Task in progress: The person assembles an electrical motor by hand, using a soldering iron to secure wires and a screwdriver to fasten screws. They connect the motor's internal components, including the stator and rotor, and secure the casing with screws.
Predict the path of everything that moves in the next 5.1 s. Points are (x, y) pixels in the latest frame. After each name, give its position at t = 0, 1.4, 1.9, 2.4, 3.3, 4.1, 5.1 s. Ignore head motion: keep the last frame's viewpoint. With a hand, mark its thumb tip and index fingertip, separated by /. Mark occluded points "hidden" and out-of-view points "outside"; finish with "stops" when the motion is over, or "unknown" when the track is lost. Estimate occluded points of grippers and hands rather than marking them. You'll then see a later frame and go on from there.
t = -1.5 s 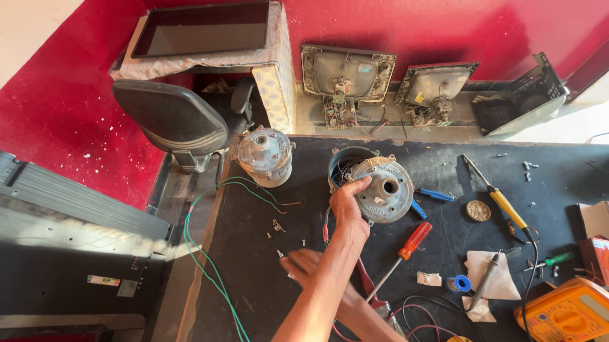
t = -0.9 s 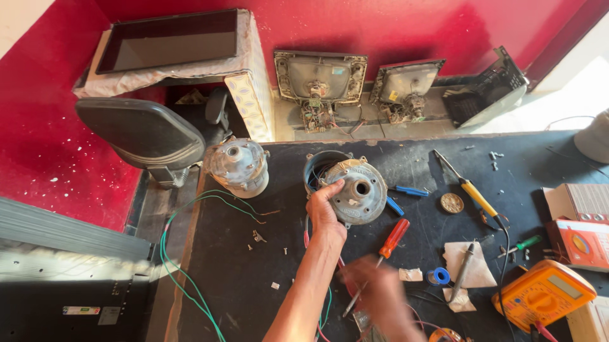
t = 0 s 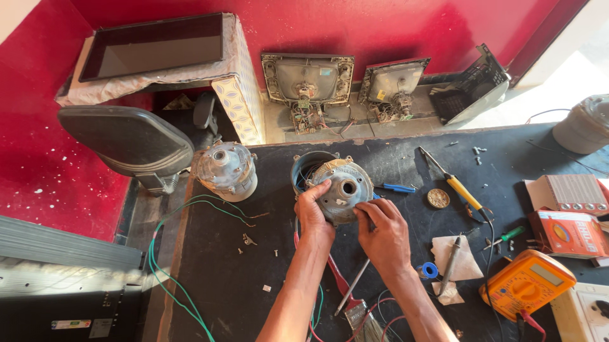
orange-handled screwdriver: (367, 262) (416, 190) (414, 189) (401, 199) (396, 193) (399, 193) (393, 194)
right hand: (356, 208)/(358, 203) (430, 181)/(508, 166) (424, 182)/(495, 164) (414, 203)/(472, 189) (403, 191)/(461, 152) (395, 192)/(458, 145) (391, 191)/(444, 149)

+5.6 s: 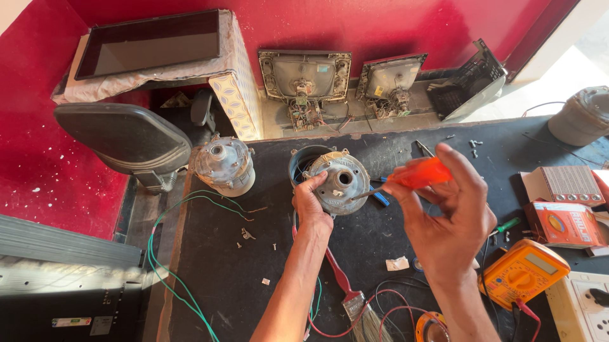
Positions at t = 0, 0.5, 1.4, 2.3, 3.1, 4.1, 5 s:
round grey metal motor cover: (339, 183) (338, 182) (340, 182) (342, 178) (334, 172) (340, 180) (335, 175)
orange-handled screwdriver: (388, 183) (384, 183) (436, 212) (366, 248) stops
small silver screw: hidden hidden hidden (284, 271) (284, 271) (355, 207) hidden
right hand: (393, 182)/(441, 145) (393, 184)/(432, 146) (425, 210)/(463, 201) (281, 256)/(270, 238) (280, 255)/(271, 244) (363, 211)/(358, 201) (332, 192)/(323, 183)

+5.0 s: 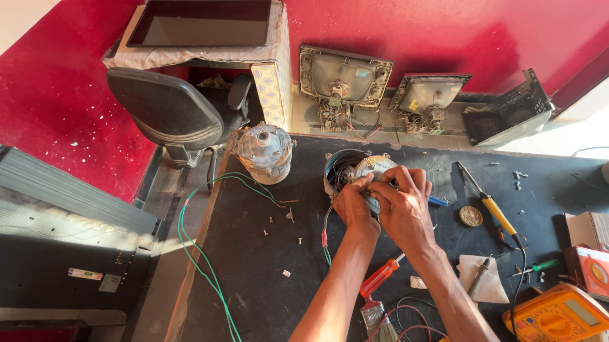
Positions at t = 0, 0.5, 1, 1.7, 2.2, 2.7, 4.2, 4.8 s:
orange-handled screwdriver: (396, 261) (396, 261) (396, 261) (396, 261) (394, 262) (510, 203) (451, 156) (429, 147)
right hand: (375, 197)/(368, 186) (373, 196)/(369, 187) (376, 196)/(372, 188) (382, 201)/(374, 186) (395, 280)/(376, 264) (516, 212)/outside (452, 151)/(553, 119) (425, 139)/(509, 87)

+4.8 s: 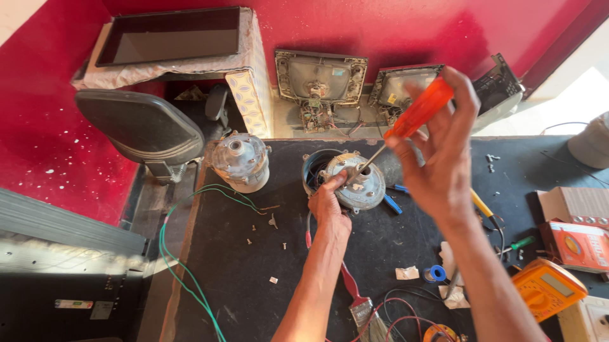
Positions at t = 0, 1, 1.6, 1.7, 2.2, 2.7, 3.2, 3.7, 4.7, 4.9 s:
orange-handled screwdriver: (390, 142) (382, 141) (380, 143) (383, 143) (385, 141) (385, 136) (448, 157) (369, 269) (375, 265) (375, 265)
right hand: (385, 134)/(451, 79) (379, 131)/(421, 62) (383, 131)/(425, 68) (380, 128)/(425, 66) (380, 132)/(429, 65) (386, 125)/(422, 77) (442, 163)/(469, 157) (348, 291)/(335, 273) (317, 340)/(301, 336) (347, 305)/(333, 297)

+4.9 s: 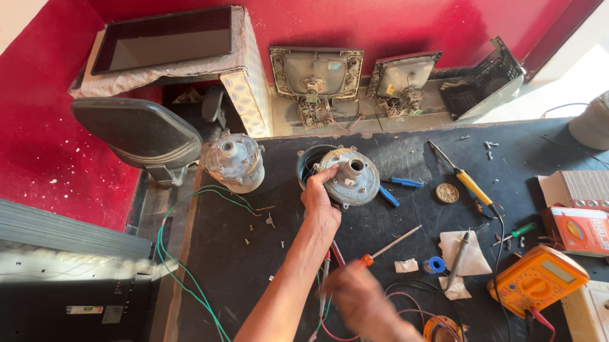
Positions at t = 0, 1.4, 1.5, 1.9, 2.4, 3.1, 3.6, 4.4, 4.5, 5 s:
round grey metal motor cover: (350, 177) (347, 180) (348, 181) (347, 181) (346, 181) (346, 180) (345, 180) (339, 177) (337, 177) (331, 172)
orange-handled screwdriver: (370, 258) (370, 258) (370, 258) (370, 258) (370, 258) (370, 258) (370, 258) (429, 219) (451, 175) (410, 126)
small silver screw: hidden (380, 152) (377, 153) (364, 163) hidden hidden hidden hidden hidden (353, 157)
left hand: (332, 165)/(331, 164) (331, 169)/(329, 166) (330, 170)/(328, 167) (327, 171)/(327, 169) (327, 171)/(326, 169) (326, 171)/(325, 167) (324, 169)/(324, 166) (319, 165)/(320, 162) (316, 164)/(317, 162) (312, 157)/(312, 160)
right hand: (342, 299)/(328, 292) (384, 154)/(379, 150) (381, 157)/(377, 151) (369, 165)/(365, 159) (369, 162)/(366, 151) (386, 191)/(384, 162) (373, 280)/(350, 250) (422, 222)/(424, 204) (452, 179)/(509, 161) (416, 124)/(481, 90)

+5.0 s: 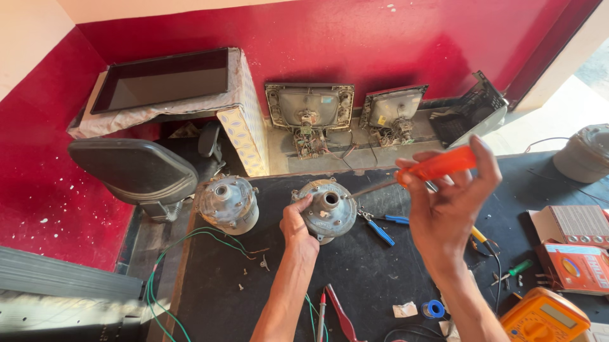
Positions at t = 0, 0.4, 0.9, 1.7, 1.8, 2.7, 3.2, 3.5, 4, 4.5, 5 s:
orange-handled screwdriver: (402, 178) (391, 168) (390, 165) (382, 149) (379, 150) (373, 152) (372, 152) (373, 153) (367, 149) (369, 152) (361, 152)
right hand: (409, 174)/(470, 145) (397, 163)/(449, 125) (398, 158)/(448, 118) (387, 132)/(419, 78) (377, 143)/(413, 96) (373, 133)/(390, 77) (364, 130)/(391, 79) (362, 139)/(400, 89) (370, 136)/(387, 83) (416, 80)/(391, 124) (399, 76)/(374, 113)

